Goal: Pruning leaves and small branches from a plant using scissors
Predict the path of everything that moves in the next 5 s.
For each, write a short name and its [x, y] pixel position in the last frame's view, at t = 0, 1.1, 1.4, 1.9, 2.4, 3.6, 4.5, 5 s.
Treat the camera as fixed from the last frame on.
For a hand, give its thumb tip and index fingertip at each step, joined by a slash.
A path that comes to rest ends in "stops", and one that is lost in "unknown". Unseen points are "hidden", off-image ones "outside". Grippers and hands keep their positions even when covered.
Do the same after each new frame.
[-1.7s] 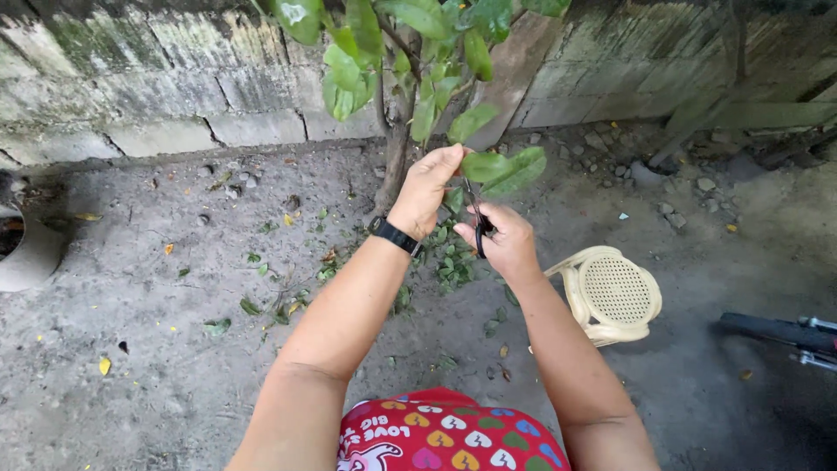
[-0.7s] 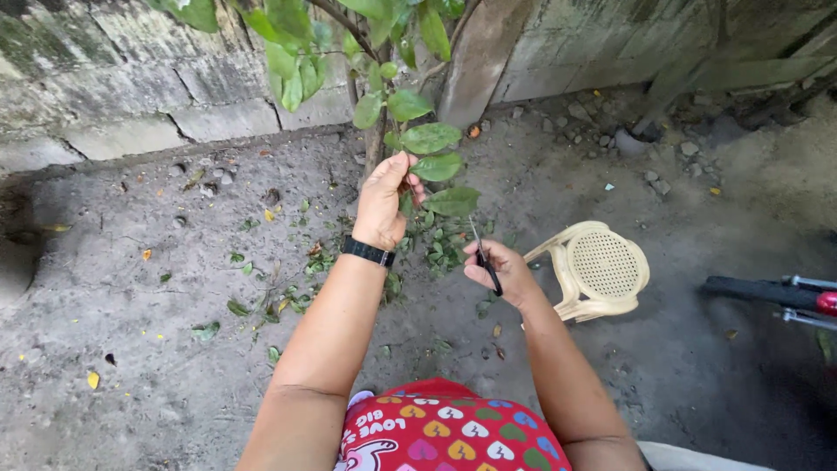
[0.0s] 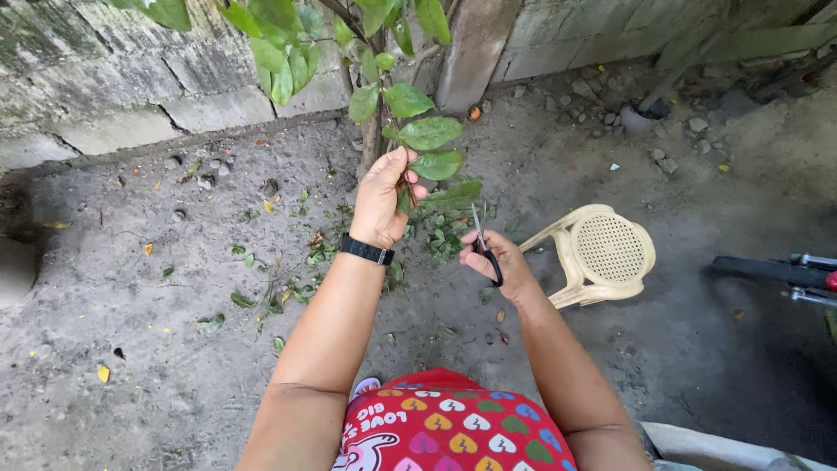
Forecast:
black-handled scissors: [484, 246] [482, 238] [482, 238] [481, 249] [467, 247] [470, 255] [462, 247] [461, 244]
right hand: [465, 257]/[465, 239] [461, 249]/[467, 230] [462, 251]/[468, 235] [462, 258]/[464, 242] [450, 258]/[451, 240] [455, 265]/[455, 249] [444, 259]/[447, 243] [441, 259]/[446, 242]

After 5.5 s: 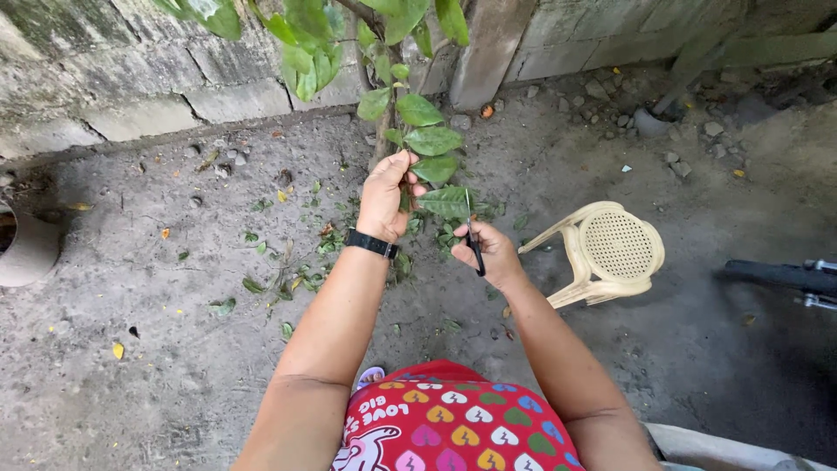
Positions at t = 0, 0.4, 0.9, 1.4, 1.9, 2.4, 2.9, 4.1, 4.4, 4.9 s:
black-handled scissors: [472, 235] [471, 234] [473, 252] [458, 248] [459, 242] stops
right hand: [452, 248]/[458, 230] [452, 247]/[458, 230] [456, 260]/[459, 246] [444, 258]/[443, 243] stops

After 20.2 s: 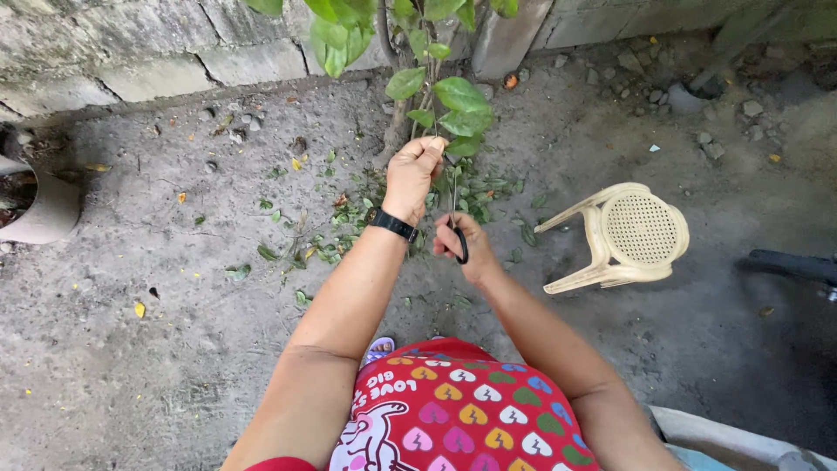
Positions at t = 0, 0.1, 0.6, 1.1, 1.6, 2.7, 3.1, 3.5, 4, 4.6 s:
black-handled scissors: [454, 222] [453, 215] [451, 202] [451, 212] [467, 194] [461, 161] [466, 156] [467, 156] [467, 160] [472, 173]
leafy plant branch: [435, 116] [434, 117] [434, 118] [430, 115] [429, 114] [435, 109] [439, 106] [438, 101] [443, 96] [441, 108]
left hand: [441, 142]/[445, 142] [441, 143]/[445, 143] [441, 143]/[445, 144] [435, 140]/[439, 141] [435, 139]/[439, 139] [441, 143]/[445, 141] [439, 131]/[435, 127] [415, 53]/[410, 47] [439, 36]/[418, 68] [443, 52]/[431, 81]
right hand: [438, 227]/[439, 222] [437, 219]/[439, 214] [431, 204]/[437, 202] [431, 215]/[439, 208] [444, 203]/[455, 187] [441, 161]/[453, 149] [443, 160]/[456, 148] [443, 162]/[454, 151] [446, 163]/[455, 153] [449, 183]/[458, 170]

